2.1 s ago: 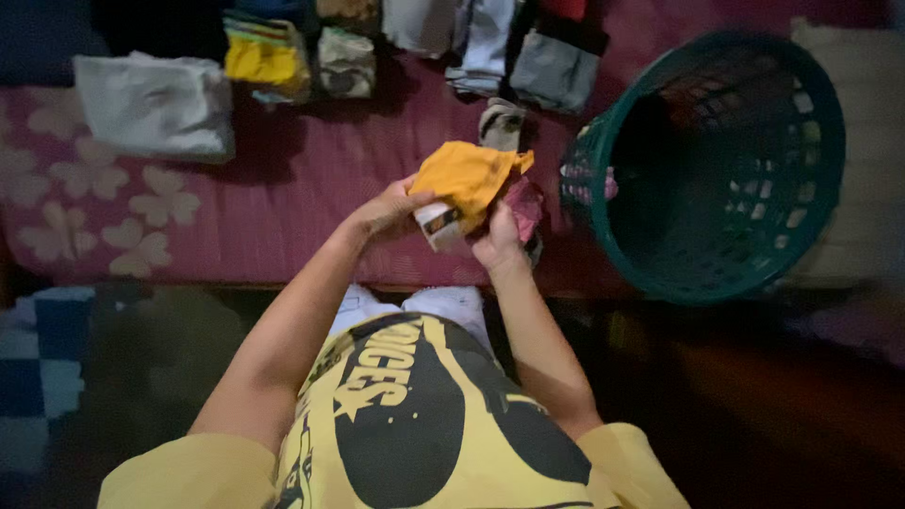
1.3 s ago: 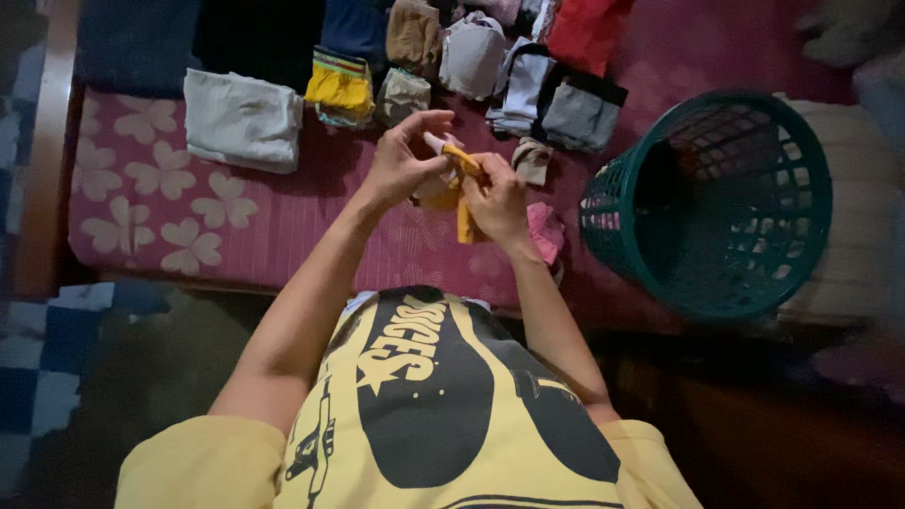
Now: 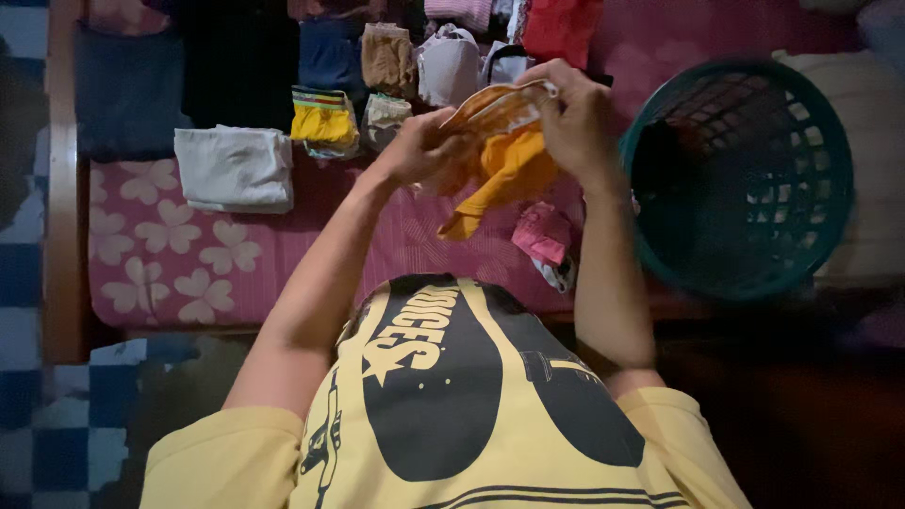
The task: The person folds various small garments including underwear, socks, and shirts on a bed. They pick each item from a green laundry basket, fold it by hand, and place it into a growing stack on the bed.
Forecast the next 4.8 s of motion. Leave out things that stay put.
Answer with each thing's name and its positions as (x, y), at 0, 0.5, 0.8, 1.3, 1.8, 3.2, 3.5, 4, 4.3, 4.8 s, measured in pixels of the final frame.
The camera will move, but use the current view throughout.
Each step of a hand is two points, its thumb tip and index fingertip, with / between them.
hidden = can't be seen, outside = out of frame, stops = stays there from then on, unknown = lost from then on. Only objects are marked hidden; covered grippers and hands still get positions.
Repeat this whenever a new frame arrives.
orange-yellow boxer briefs with white waistband: (498, 156) (451, 153) (465, 160) (488, 144) (466, 136) (471, 128) (474, 112) (487, 130) (493, 106) (464, 127)
left hand: (474, 140)/(479, 127) (472, 103)/(468, 91) (467, 131)/(476, 102) (473, 129)/(454, 112) (482, 88)/(471, 77) (488, 59)/(474, 61) (501, 55)/(509, 37) (468, 81)/(462, 54) (483, 68)/(471, 56) (466, 51)/(458, 8)
right hand: (526, 81)/(522, 75) (466, 142)/(476, 92) (492, 119)/(490, 75) (511, 97)/(499, 71) (519, 84)/(515, 70) (530, 96)/(545, 83) (525, 44)/(537, 44) (517, 50)/(534, 45) (516, 41)/(527, 43) (474, 101)/(479, 63)

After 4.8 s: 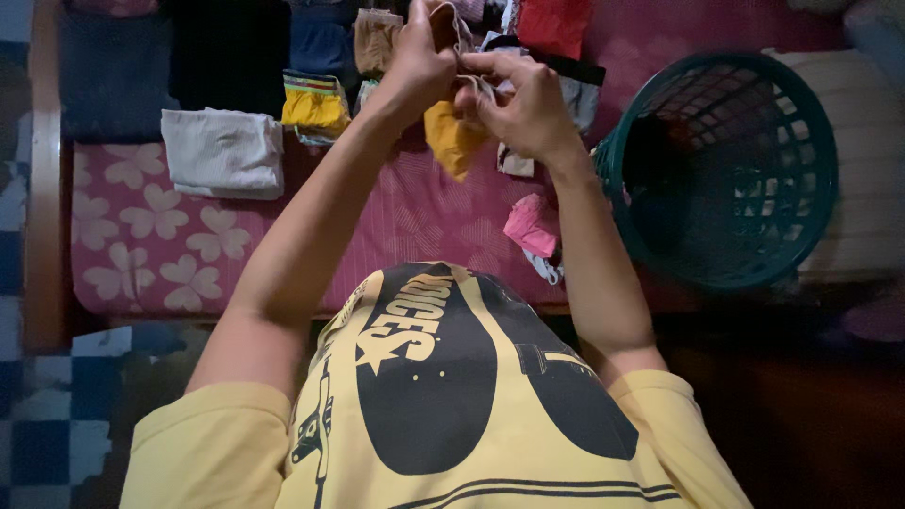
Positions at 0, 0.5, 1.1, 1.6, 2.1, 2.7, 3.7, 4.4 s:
orange-yellow boxer briefs with white waistband: (452, 120) (464, 142) (442, 107) (431, 196) (436, 197) (444, 173) (458, 178) (575, 127)
left hand: (454, 43)/outside (486, 78)/(485, 60) (431, 138)/(444, 129) (409, 221)/(393, 210) (418, 197)/(409, 203) (441, 181)/(436, 179) (434, 179)/(411, 189) (559, 124)/(554, 113)
right hand: (461, 93)/(466, 55) (514, 82)/(505, 56) (462, 141)/(468, 143) (456, 216)/(462, 212) (457, 211)/(464, 217) (460, 180)/(458, 180) (456, 190)/(479, 178) (595, 152)/(590, 147)

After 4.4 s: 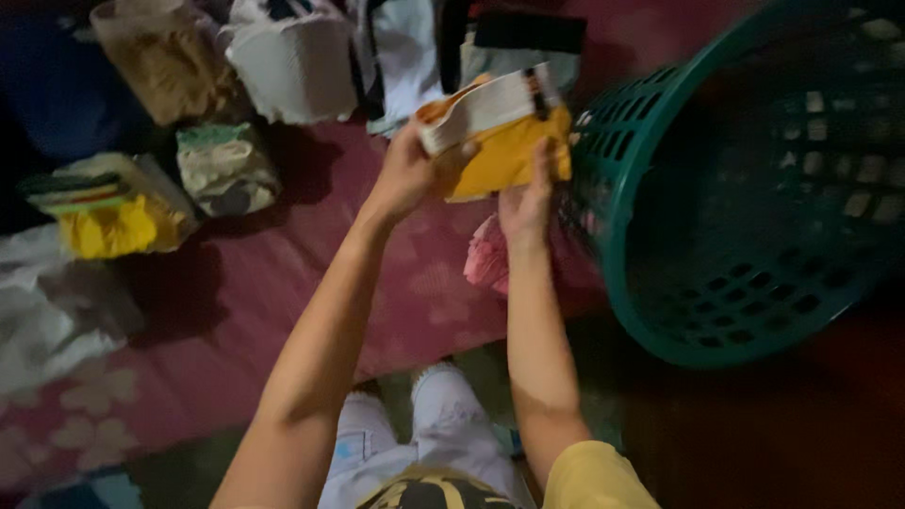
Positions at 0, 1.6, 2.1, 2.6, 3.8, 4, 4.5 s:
orange-yellow boxer briefs with white waistband: (498, 137) (542, 96) (471, 140) stops
bright pink underwear: (486, 254) (486, 254) (484, 263) (314, 408) outside outside (251, 480)
left hand: (467, 146)/(456, 114) (519, 101)/(516, 62) (445, 345)/(412, 299) outside/(289, 454) outside outside outside
right hand: (541, 153)/(534, 130) (491, 229)/(531, 197) (521, 276)/(516, 271) (342, 456)/(317, 421) outside outside (325, 490)/(320, 475)

